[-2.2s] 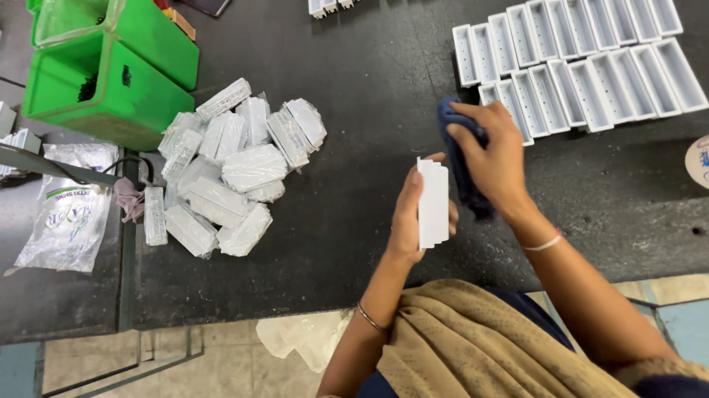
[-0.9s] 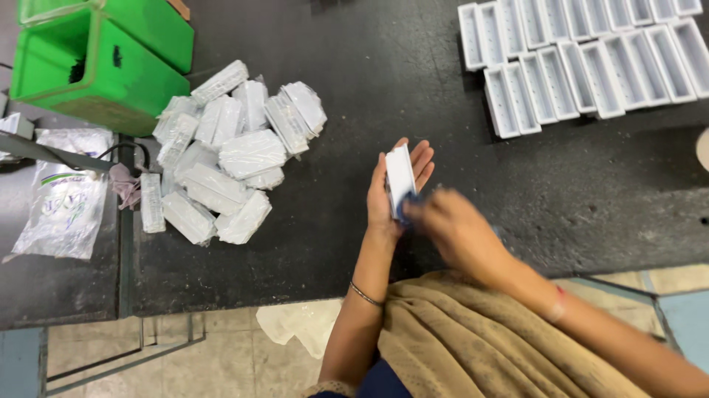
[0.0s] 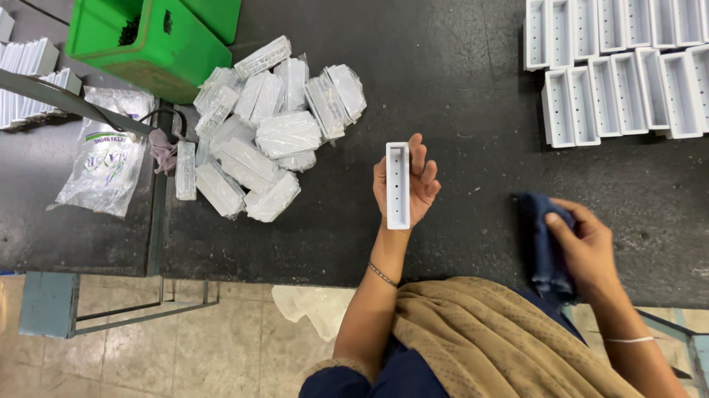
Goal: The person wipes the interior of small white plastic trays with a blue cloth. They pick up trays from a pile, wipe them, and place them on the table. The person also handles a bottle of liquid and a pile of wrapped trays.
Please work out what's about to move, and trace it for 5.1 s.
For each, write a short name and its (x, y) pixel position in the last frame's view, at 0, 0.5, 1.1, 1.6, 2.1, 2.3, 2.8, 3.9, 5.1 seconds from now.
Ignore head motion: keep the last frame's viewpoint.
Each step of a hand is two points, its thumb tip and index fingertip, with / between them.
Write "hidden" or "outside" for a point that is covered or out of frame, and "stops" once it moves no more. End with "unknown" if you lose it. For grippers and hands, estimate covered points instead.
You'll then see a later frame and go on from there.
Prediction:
blue cloth: (547, 245) (557, 245) (573, 240) (546, 227) (566, 235) (579, 234) (623, 230) (510, 174) (499, 165)
white plastic tray: (398, 185) (404, 177) (426, 86) stops
white plastic tray: (559, 107) (559, 107) (559, 107) (559, 107) (559, 107) (559, 107) (557, 119) (519, 175) (480, 184)
left hand: (385, 157)/(418, 135) (396, 145)/(430, 133) (409, 125)/(402, 108) (547, 201)/(547, 200) (564, 201)/(568, 206) (567, 192)/(558, 180) (538, 160)/(535, 151) (507, 217)/(493, 205) (460, 197)/(459, 181)
right hand: (547, 218)/(545, 203) (561, 214)/(555, 202) (589, 205)/(562, 201) (592, 208)/(572, 202) (595, 226)/(574, 205) (606, 225)/(583, 213) (646, 206)/(632, 203) (515, 188)/(526, 177) (488, 174)/(495, 165)

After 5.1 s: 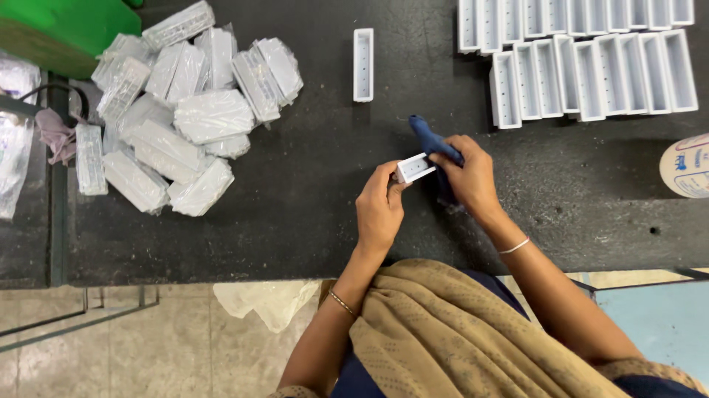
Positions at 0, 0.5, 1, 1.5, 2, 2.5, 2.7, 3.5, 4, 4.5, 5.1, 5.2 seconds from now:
blue cloth: (435, 147) (432, 142) (431, 139) (440, 180) (443, 183) (392, 161) (391, 203) (471, 127) (492, 202) (461, 187) (457, 193) (468, 187)
white plastic tray: (415, 167) (413, 168) (413, 163) (390, 168) (382, 192) (412, 221) (393, 186) (402, 197) (407, 195) (405, 194) (416, 200) (411, 199)
left hand: (399, 180)/(397, 164) (391, 178)/(387, 167) (395, 171)/(385, 161) (369, 159)/(368, 137) (348, 158)/(378, 138) (381, 163)/(413, 153) (364, 162)/(397, 149) (373, 158)/(406, 142) (377, 166)/(397, 147) (388, 170)/(416, 166) (405, 168)/(418, 169) (396, 168)/(408, 168)
right hand: (425, 156)/(432, 148) (435, 153)/(438, 144) (440, 149)/(444, 137) (439, 174)/(436, 168) (438, 184)/(441, 177) (403, 181)/(400, 156) (407, 216)/(397, 193) (467, 125)/(472, 115) (492, 171)/(466, 162) (495, 157)/(467, 158) (483, 155)/(449, 164) (495, 150)/(454, 156)

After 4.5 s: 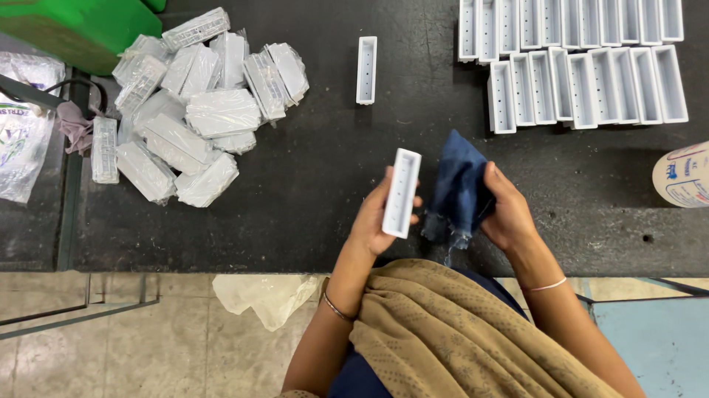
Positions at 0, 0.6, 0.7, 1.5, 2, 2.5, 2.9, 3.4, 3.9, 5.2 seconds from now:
blue cloth: (458, 190) (452, 196) (463, 190) (452, 194) (468, 215) (487, 208) (463, 200) (485, 217) (539, 215) (460, 201)
white plastic tray: (401, 192) (411, 199) (407, 199) (376, 139) (398, 89) (384, 68) stops
white plastic tray: (502, 96) (502, 96) (502, 96) (502, 96) (502, 96) (502, 96) (502, 96) (502, 96) (502, 96) (475, 163)
left hand: (386, 170)/(414, 168) (403, 169)/(416, 171) (394, 168)/(406, 169) (369, 136)/(352, 114) (403, 131)/(412, 106) (450, 151)/(439, 124) (464, 178)/(468, 178) (482, 182)/(481, 179) (514, 151)/(490, 134) (456, 202)/(443, 179)
right hand: (490, 162)/(464, 163) (479, 158)/(446, 167) (489, 154)/(450, 159) (444, 203)/(449, 185) (461, 221)/(469, 206) (488, 198)/(500, 186) (496, 178)/(502, 159) (507, 201)/(490, 197) (560, 180)/(548, 179) (474, 208)/(462, 184)

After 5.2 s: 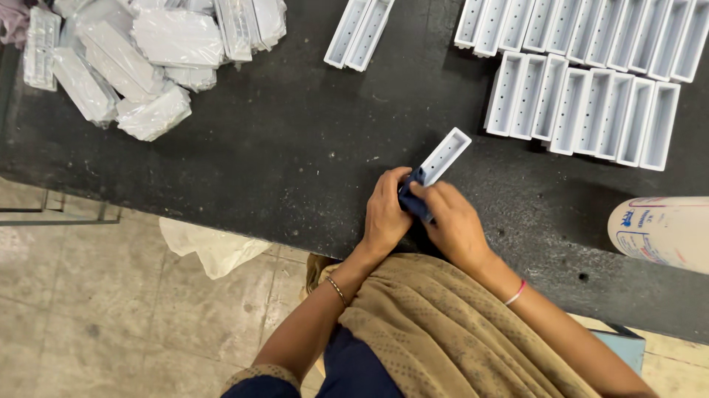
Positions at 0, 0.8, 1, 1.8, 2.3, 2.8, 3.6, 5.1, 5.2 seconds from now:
blue cloth: (414, 197) (478, 159) (487, 206) (513, 208) (454, 152) (446, 204) (460, 156) (487, 179) (486, 179)
white plastic tray: (441, 160) (435, 162) (436, 161) (422, 166) (435, 198) (410, 173) (432, 203) (414, 180) (410, 177)
left hand: (415, 196)/(406, 170) (420, 191)/(408, 159) (421, 187)/(408, 159) (396, 151)/(400, 139) (424, 135)/(441, 144) (395, 122)/(424, 129) (424, 141)/(435, 147) (399, 127)/(431, 144) (403, 127)/(430, 136)
right hand: (427, 207)/(420, 180) (476, 156)/(486, 136) (486, 184)/(503, 163) (520, 181)/(531, 158) (466, 176)/(461, 161) (455, 225)/(445, 211) (457, 160)/(476, 148) (483, 161)/(499, 152) (481, 161)/(500, 148)

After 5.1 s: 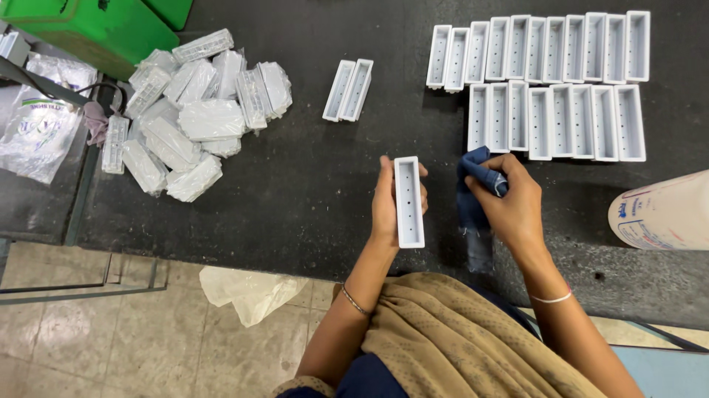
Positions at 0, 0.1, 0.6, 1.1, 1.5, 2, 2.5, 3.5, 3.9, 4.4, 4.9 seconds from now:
blue cloth: (477, 193) (476, 194) (433, 171) (423, 264) (424, 265) (424, 268) (441, 232) (423, 207) (402, 222) (431, 248) (431, 248)
white plastic tray: (409, 202) (405, 201) (417, 212) (399, 196) (401, 194) (387, 197) (388, 181) (359, 186) (355, 152) (400, 120) (386, 81)
left hand: (389, 159)/(420, 170) (394, 159)/(419, 164) (401, 163)/(435, 155) (376, 156)/(408, 146) (372, 156)/(401, 149) (373, 158)/(397, 152) (364, 160)/(398, 155) (349, 153)/(383, 158) (368, 138)/(363, 134) (402, 148)/(402, 135) (399, 108)/(398, 75)
right hand: (470, 178)/(483, 168) (468, 179)/(482, 165) (432, 185)/(426, 164) (445, 278)/(414, 268) (439, 279)/(415, 268) (434, 285)/(414, 270) (436, 239)/(434, 224) (420, 200)/(429, 192) (400, 235)/(399, 212) (426, 250)/(434, 236) (426, 249)/(435, 235)

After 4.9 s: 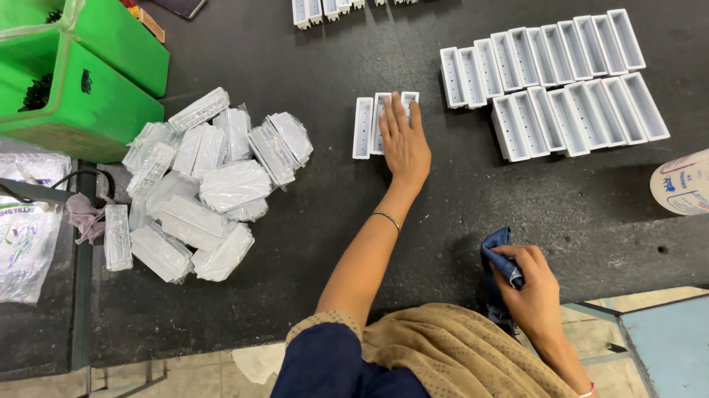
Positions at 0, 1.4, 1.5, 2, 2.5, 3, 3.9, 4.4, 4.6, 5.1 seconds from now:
blue cloth: (500, 263) (515, 253) (516, 252) (548, 242) (573, 247) (543, 236) (559, 257) (526, 200) (476, 227) (478, 224)
white plastic tray: (409, 111) (401, 123) (398, 122) (397, 129) stops
white plastic tray: (511, 128) (511, 128) (511, 128) (511, 128) (501, 170) (510, 172) (510, 172) (497, 186) (495, 189) (493, 195)
left hand: (414, 132)/(408, 102) (398, 142)/(391, 131) (396, 143)/(389, 128) (471, 155)/(468, 127) (493, 205)/(490, 189) (520, 208)/(518, 211) (541, 233)/(533, 232) (479, 218)/(467, 205) (472, 230)/(461, 214) (473, 226)/(464, 214)
right hand: (494, 265)/(500, 249) (508, 259)/(510, 242) (509, 258)/(511, 241) (541, 249)/(547, 233) (603, 222)/(572, 218) (581, 198)/(574, 179) (583, 228)/(565, 215) (523, 216)/(517, 192) (493, 242)/(478, 221) (499, 229)/(480, 213)

